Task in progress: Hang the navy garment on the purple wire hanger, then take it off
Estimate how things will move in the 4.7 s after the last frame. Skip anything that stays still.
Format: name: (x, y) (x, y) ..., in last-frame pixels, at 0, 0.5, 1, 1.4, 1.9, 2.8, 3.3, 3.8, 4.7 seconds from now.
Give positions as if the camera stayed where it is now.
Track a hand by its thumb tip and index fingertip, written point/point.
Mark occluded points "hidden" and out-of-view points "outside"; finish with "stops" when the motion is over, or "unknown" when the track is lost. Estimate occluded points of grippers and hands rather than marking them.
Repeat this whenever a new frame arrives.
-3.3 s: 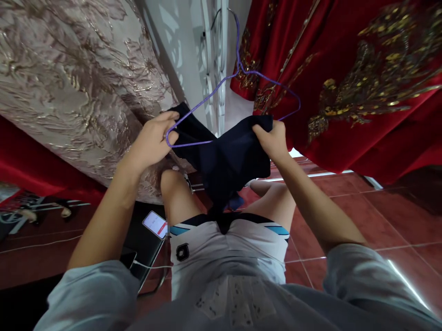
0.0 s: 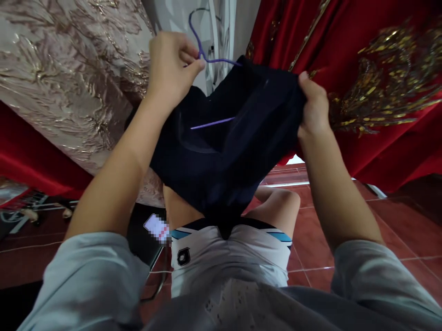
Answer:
navy garment: (228, 143) (237, 145) (229, 141) (229, 143) (225, 141) (229, 142) (236, 141) (223, 167) (223, 170)
purple wire hanger: (206, 62) (220, 84) stops
left hand: (210, 67)/(201, 64) (217, 116)/(222, 88) (201, 171)/(203, 168) (226, 184)/(225, 188) (225, 172)/(227, 171) unknown
right hand: (301, 75)/(284, 86) (254, 149)/(264, 148) (225, 178)/(229, 190) (225, 175)/(223, 185) (227, 126)/(226, 144) (217, 160)/(219, 170) (225, 176)/(225, 187) (227, 176)/(226, 182) (240, 132)/(247, 139)

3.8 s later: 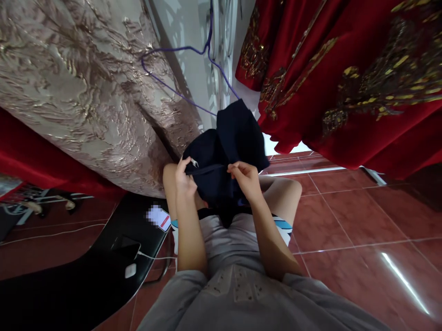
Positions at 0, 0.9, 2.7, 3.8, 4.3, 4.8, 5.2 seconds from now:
navy garment: (224, 156) (224, 160) (234, 127) (203, 204) (228, 124) (228, 135) (233, 128)
purple wire hanger: (208, 50) (208, 50) (208, 50) (205, 149) (262, 31) (238, 55) (244, 57)
right hand: (229, 166)/(228, 172) (242, 118)/(250, 126) (369, 53)/(314, 56) (227, 169)/(224, 133) (267, 115)/(303, 57) (243, 137)/(257, 124) (232, 166)/(239, 170)

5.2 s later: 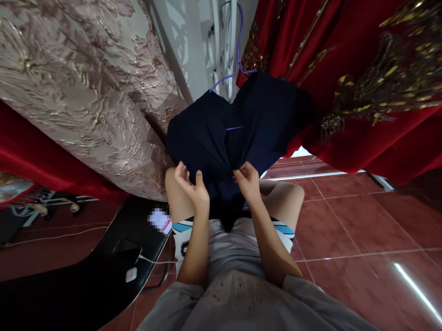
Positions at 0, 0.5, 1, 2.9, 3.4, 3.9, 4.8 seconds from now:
navy garment: (233, 133) (239, 130) (237, 130) (253, 134) (229, 191) (229, 171) (249, 133)
purple wire hanger: (239, 70) (239, 70) (239, 70) (239, 70) (239, 70) (239, 70) (247, 66)
left hand: (201, 170)/(188, 163) (232, 174)/(229, 161) (231, 177)/(229, 165) (193, 153)/(194, 159) (228, 160)/(227, 161) (205, 176)/(200, 180) (192, 105)/(194, 100)
right hand: (233, 170)/(240, 173) (233, 167)/(233, 175) (233, 177)/(233, 181) (242, 165)/(240, 170) (222, 178)/(219, 172) (245, 128)/(243, 129) (309, 101)/(311, 93)

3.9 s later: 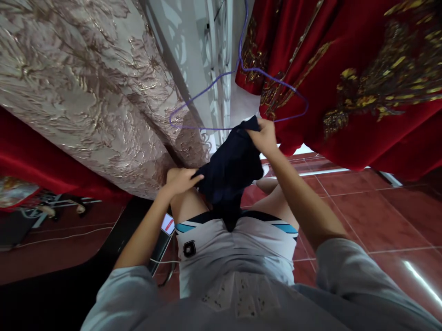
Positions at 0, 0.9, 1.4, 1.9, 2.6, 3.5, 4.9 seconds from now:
navy garment: (229, 170) (248, 132) (238, 140) (240, 137) (233, 195) (234, 137) (231, 129)
purple wire hanger: (240, 67) (242, 63) (238, 65) (239, 62) (200, 123) (220, 55) (211, 72)
left hand: (205, 176)/(201, 180) (190, 105)/(191, 99) (193, 88)/(187, 78) (195, 84)/(191, 89) (216, 146)/(227, 138) (189, 132)/(191, 120) (226, 151)/(226, 140)
right hand: (244, 126)/(243, 128) (309, 97)/(311, 89) unknown

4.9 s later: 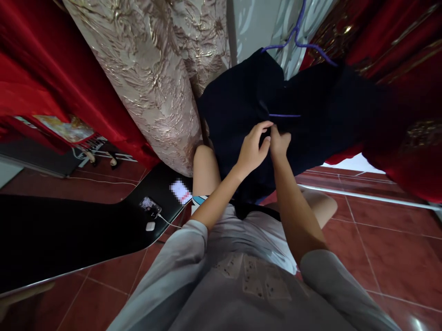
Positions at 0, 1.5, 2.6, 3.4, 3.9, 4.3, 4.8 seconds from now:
navy garment: (280, 115) (284, 117) (299, 122) (264, 159) (262, 145) (254, 148) (292, 124)
purple wire hanger: (294, 40) (294, 40) (294, 40) (294, 40) (294, 40) (302, 34) (295, 32)
left hand: (268, 137)/(272, 125) (269, 145)/(276, 142) (222, 129)/(226, 132) (247, 171)/(244, 172) (208, 122)/(211, 123) (247, 77)/(245, 74) (246, 63)/(234, 69)
right hand: (272, 124)/(271, 136) (301, 93)/(298, 111) (275, 154)/(274, 167) (273, 114)/(271, 109) (307, 105)/(316, 119) (291, 146)/(293, 116) unknown

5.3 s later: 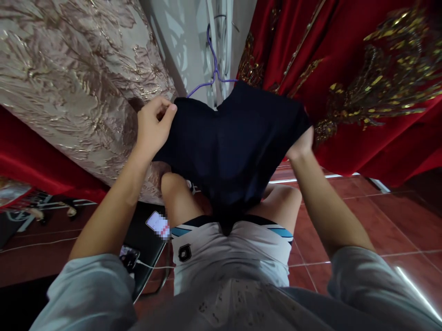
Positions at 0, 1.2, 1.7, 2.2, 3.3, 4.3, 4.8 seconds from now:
navy garment: (231, 143) (222, 160) (232, 134) (224, 129) (227, 144) (228, 143) (235, 141)
purple wire hanger: (216, 78) (254, 111) (249, 58) (234, 50) (234, 76) stops
right hand: (315, 92)/(274, 100) (254, 159)/(274, 128) (266, 113)/(284, 73) (261, 110)/(279, 67) (234, 182)/(236, 188) (240, 99)/(237, 121) (233, 138)/(230, 149)

